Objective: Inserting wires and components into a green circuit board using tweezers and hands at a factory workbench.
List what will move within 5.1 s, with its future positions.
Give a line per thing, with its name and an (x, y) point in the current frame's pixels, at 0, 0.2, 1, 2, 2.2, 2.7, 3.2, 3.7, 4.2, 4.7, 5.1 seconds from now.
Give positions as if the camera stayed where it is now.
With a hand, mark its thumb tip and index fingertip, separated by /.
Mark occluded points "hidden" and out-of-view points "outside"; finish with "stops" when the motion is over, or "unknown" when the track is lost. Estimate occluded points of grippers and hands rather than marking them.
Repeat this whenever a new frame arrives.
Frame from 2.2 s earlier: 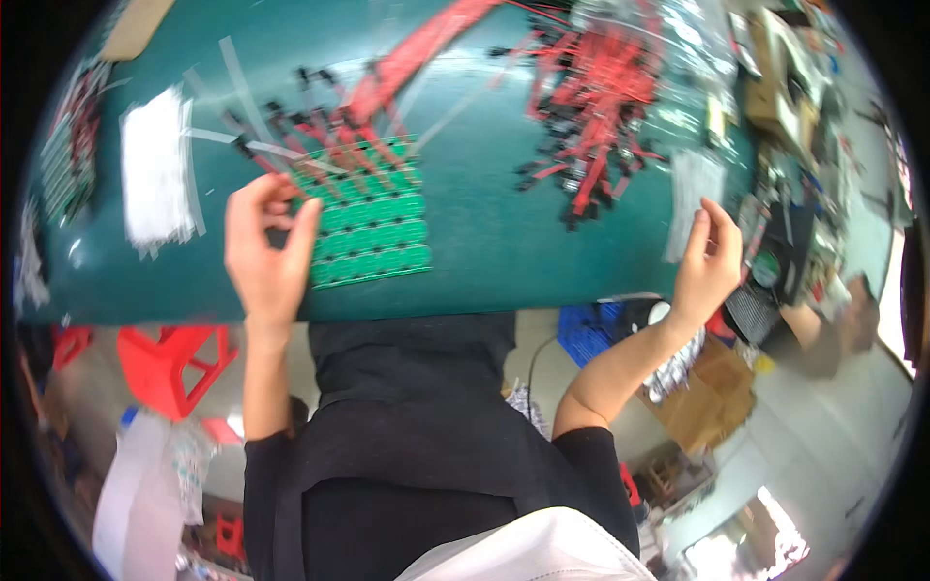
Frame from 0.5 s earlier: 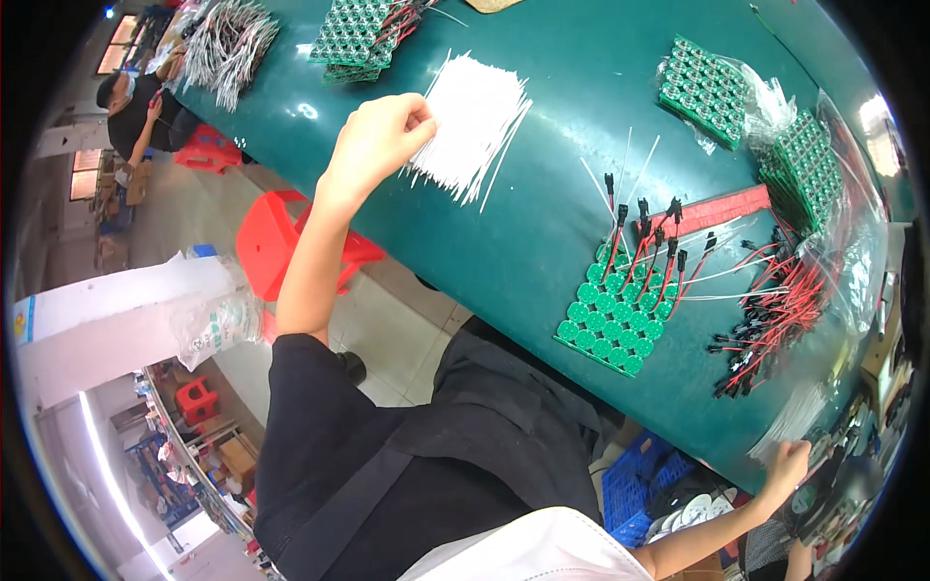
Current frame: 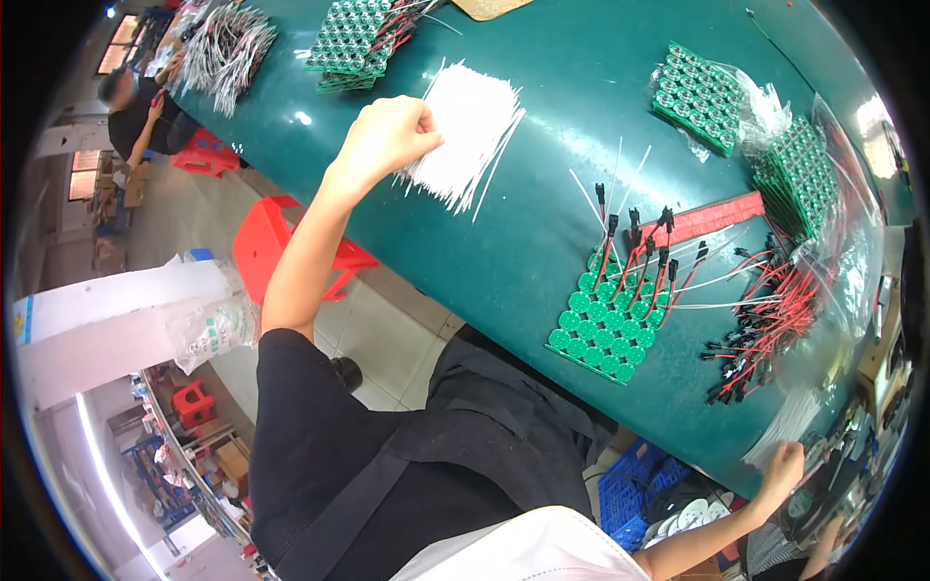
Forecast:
bunch of white wires: hidden hidden (414, 134) (484, 234) (493, 231) (493, 246) (535, 252) (542, 258) (592, 288) (568, 270) (542, 291)
bunch of grey wires: hidden hidden (813, 444) (694, 387) (705, 400) (705, 386) (641, 335) (633, 333) (622, 317) (652, 334) (653, 307)
left hand: (440, 136)/(423, 132) (433, 135)/(423, 134) (429, 133)/(420, 138) (513, 251)/(519, 237) (522, 258)/(526, 245) (527, 263)/(529, 252) (565, 289)/(566, 274) (568, 290)/(569, 276) (570, 294)/(574, 279) (567, 292)/(577, 277) (585, 304)/(588, 292)
right hand: (785, 446)/(789, 450) (787, 447)/(789, 451) (797, 457)/(798, 458) (678, 363)/(684, 355) (684, 369)/(693, 362) (685, 365)/(695, 356) (597, 311)/(607, 302) (594, 307)/(605, 297) (596, 305)/(609, 291) (615, 314)/(629, 307) (612, 314)/(629, 302)

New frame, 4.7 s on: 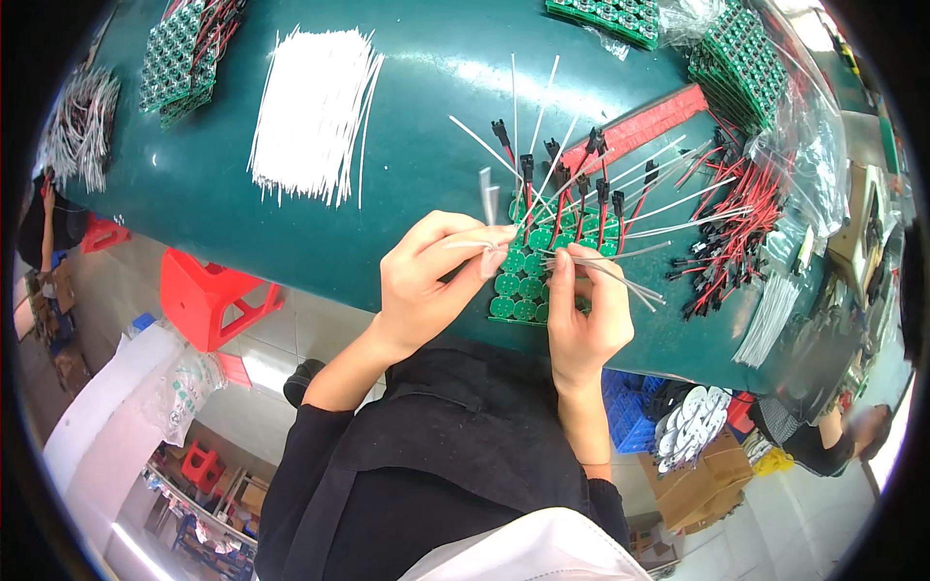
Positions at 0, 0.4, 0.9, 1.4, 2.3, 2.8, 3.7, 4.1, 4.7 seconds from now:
bunch of white wires: (488, 225) (465, 260) (461, 258) (545, 267) (487, 261) (565, 228) (526, 275) (531, 273) (534, 232)
bunch of grey wires: (607, 270) (601, 241) (643, 283) (625, 276) (642, 279) (628, 270) (661, 291) (657, 264) (652, 255)
left hand: (494, 250)/(501, 231) (519, 258)/(519, 246) (516, 254)/(516, 243) (518, 253)/(527, 229) (534, 258)/(531, 247) (545, 257)/(551, 223) (558, 264)/(562, 252) (557, 258)/(562, 251) (565, 261)/(561, 232)
right hand: (558, 257)/(572, 247) (554, 259)/(571, 243) (598, 272)/(606, 256) (577, 260)/(594, 256) (589, 265)/(611, 264) (596, 259)/(615, 257) (606, 266)/(627, 262) (610, 264)/(635, 262) (605, 260)/(627, 260)

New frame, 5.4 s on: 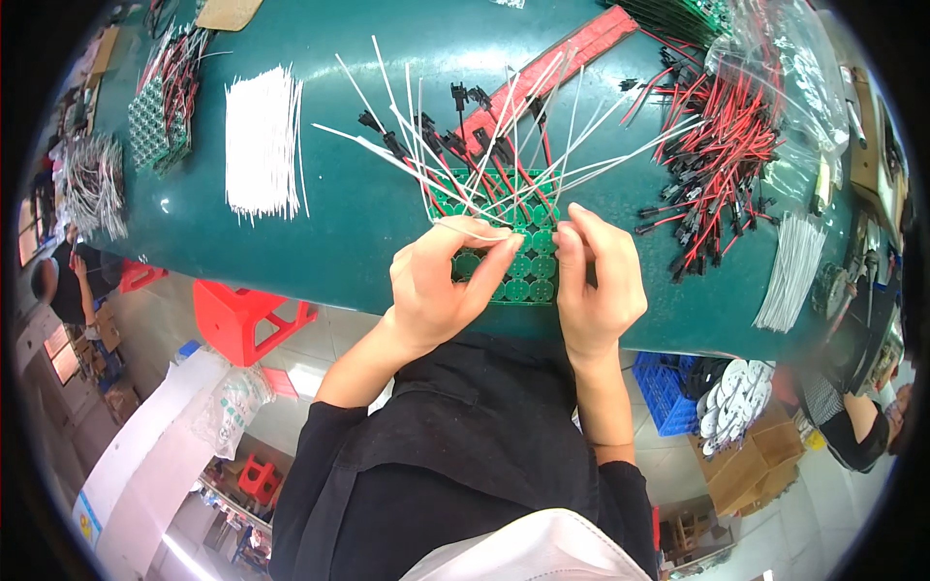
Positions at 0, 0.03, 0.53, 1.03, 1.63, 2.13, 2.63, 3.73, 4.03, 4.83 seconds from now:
bunch of white wires: (443, 192) (436, 191) (455, 210) hidden hidden hidden hidden hidden hidden hidden
red-black connector wire: hidden hidden hidden hidden hidden hidden (680, 257) (485, 259) (480, 266) (510, 221)
red-black connector wire: hidden hidden hidden hidden hidden hidden hidden hidden (664, 272) (670, 302)
left hand: (515, 242)/(482, 220) (517, 243)/(484, 221) (525, 233)/(503, 216) (545, 225)/(529, 185) (554, 250)/(543, 234) (528, 295)/(543, 274) (551, 317)/(577, 313) (514, 249)/(513, 239) (511, 249)/(509, 238) (528, 246)/(519, 233)
right hand: (557, 225)/(575, 211) (559, 225)/(577, 211) (572, 228)/(584, 217) (588, 223)/(589, 208) (682, 236)/(712, 245) (661, 245)/(671, 235) (651, 273)/(658, 287) (681, 282)/(673, 255) (665, 273)/(667, 260) (660, 293)/(677, 286)

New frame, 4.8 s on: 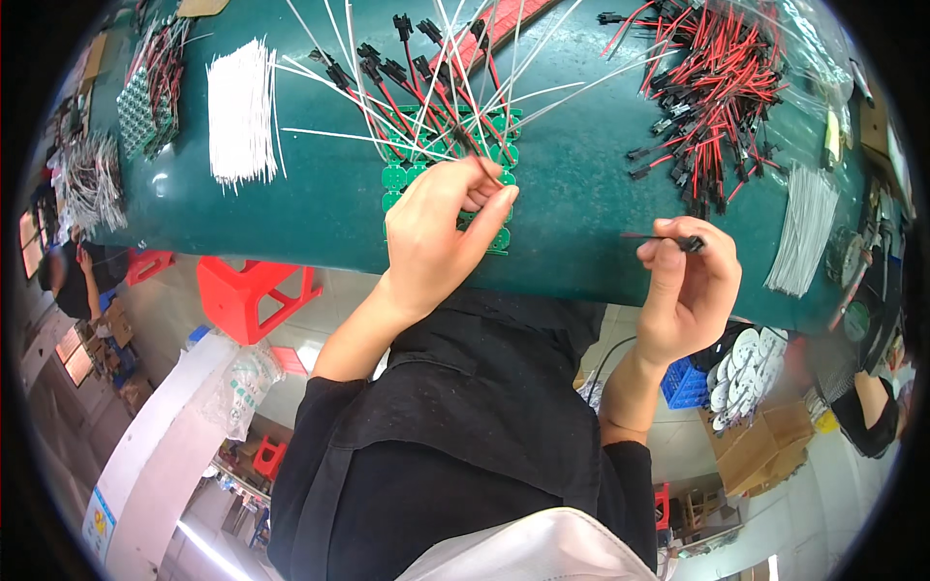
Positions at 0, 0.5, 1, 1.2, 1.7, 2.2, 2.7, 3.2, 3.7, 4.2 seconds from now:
red-black connector wire: (478, 157) (481, 138) stops
red-black connector wire: (664, 240) (551, 234) (403, 198) (416, 193) (419, 199) (441, 201) (441, 147) stops
red-black connector wire: hidden hidden (641, 174) (643, 179) (651, 173) (673, 224) (557, 224) (370, 185) (389, 208) (398, 221)
red-black connector wire: hidden hidden hidden hidden hidden (610, 167) (610, 167) (612, 172) (695, 209) (730, 192)
left hand: (508, 190)/(494, 175) (528, 284)/(534, 266) (459, 199)/(456, 181) (466, 193)/(461, 177) (466, 194)/(461, 181) (472, 192)/(467, 183) (522, 277)/(520, 243) (435, 207)/(428, 188) (442, 191)/(431, 184) (441, 193)/(427, 188)
right hand: (656, 236)/(674, 225) (561, 239)/(561, 208) (666, 183)/(657, 159) (669, 185)/(660, 153) (664, 177)/(662, 154) (675, 211)/(693, 199) (541, 244)/(548, 227) (648, 193)/(641, 161) (686, 221)/(694, 207) (697, 227)/(701, 193)

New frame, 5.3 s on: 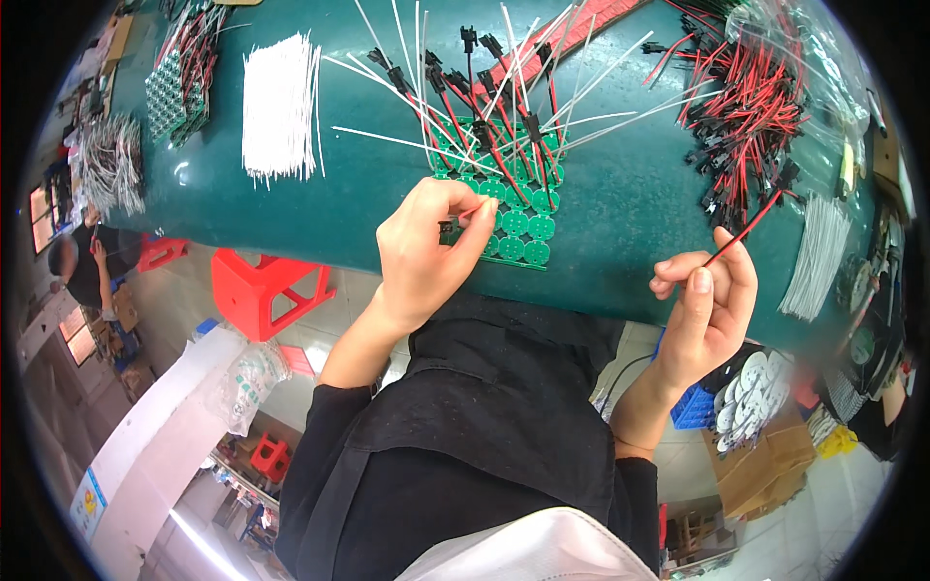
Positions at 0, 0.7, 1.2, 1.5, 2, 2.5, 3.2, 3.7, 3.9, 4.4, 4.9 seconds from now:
red-black connector wire: (464, 221) (491, 153) stops
red-black connector wire: (747, 228) (535, 245) (401, 197) (410, 196) (418, 213) (442, 151) (457, 151) stops
red-black connector wire: hidden hidden hidden (711, 204) (703, 209) (677, 266) (436, 217) (398, 215) (398, 195) (401, 205) (416, 168)
left hand: (490, 204)/(473, 198) (517, 257)/(492, 229) (453, 199)/(445, 188) (460, 201)/(454, 190) (464, 203)/(455, 194) (471, 194)/(436, 169) (469, 260)/(478, 246) (457, 240)/(446, 216) (447, 199)/(437, 184) (446, 197)/(439, 186) (452, 190)/(433, 172)
right hand: (702, 269)/(721, 226) (566, 266)/(576, 262) (725, 236)/(735, 211) (719, 238)/(723, 207) (700, 230)/(708, 210) (721, 287)/(737, 267) (523, 260)/(525, 227) (483, 253)/(485, 237) (538, 237)/(542, 226) (542, 230)/(546, 221) (607, 230)/(619, 224)

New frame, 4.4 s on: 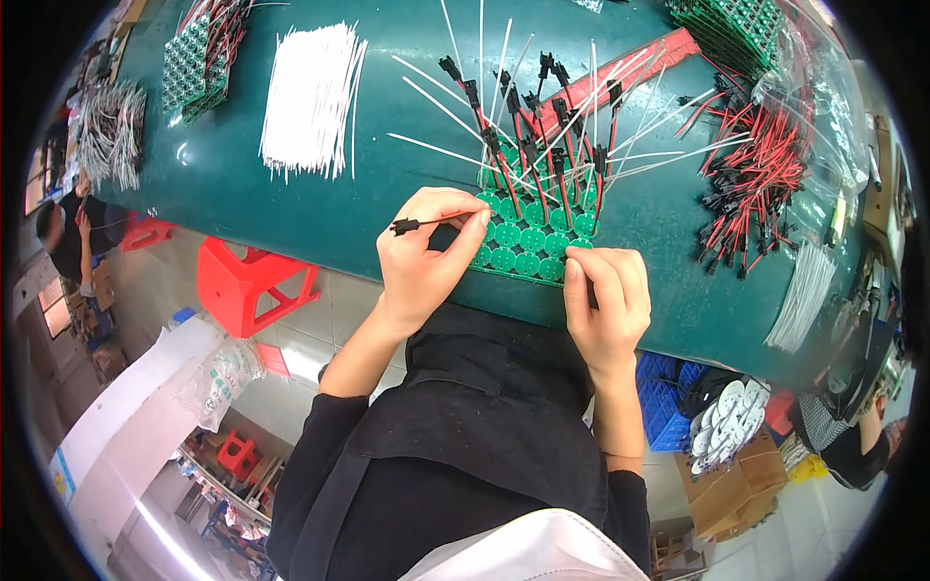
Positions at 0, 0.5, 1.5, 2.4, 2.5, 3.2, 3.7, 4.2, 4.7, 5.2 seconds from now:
red-black connector wire: (437, 221) (459, 185) hidden hidden hidden (491, 172) (491, 172) hidden hidden hidden
bunch of white wires: hidden hidden hidden (306, 123) (306, 139) (384, 223) (408, 220) (433, 238) (440, 245) (535, 238)
bunch of grey wires: hidden hidden hidden (843, 314) (846, 323) (699, 311) (611, 277) (582, 254) (558, 249) (622, 254)
left hand: (480, 217)/(476, 206) (487, 211)/(471, 192) (447, 222)/(433, 202) (316, 110)/(308, 118) (306, 110)/(305, 118) (416, 202)/(413, 188) (466, 228)/(467, 211) (477, 227)/(474, 209) (481, 230)/(478, 212) (485, 231)/(491, 203)
right hand: (569, 260)/(577, 252) (630, 266)/(643, 262) (807, 326)/(818, 321) (819, 330)/(818, 321) (824, 339)/(821, 329) (668, 282)/(674, 265) (548, 255)/(554, 233) (521, 234)/(528, 218) (515, 231)/(520, 212) (549, 238)/(561, 223)

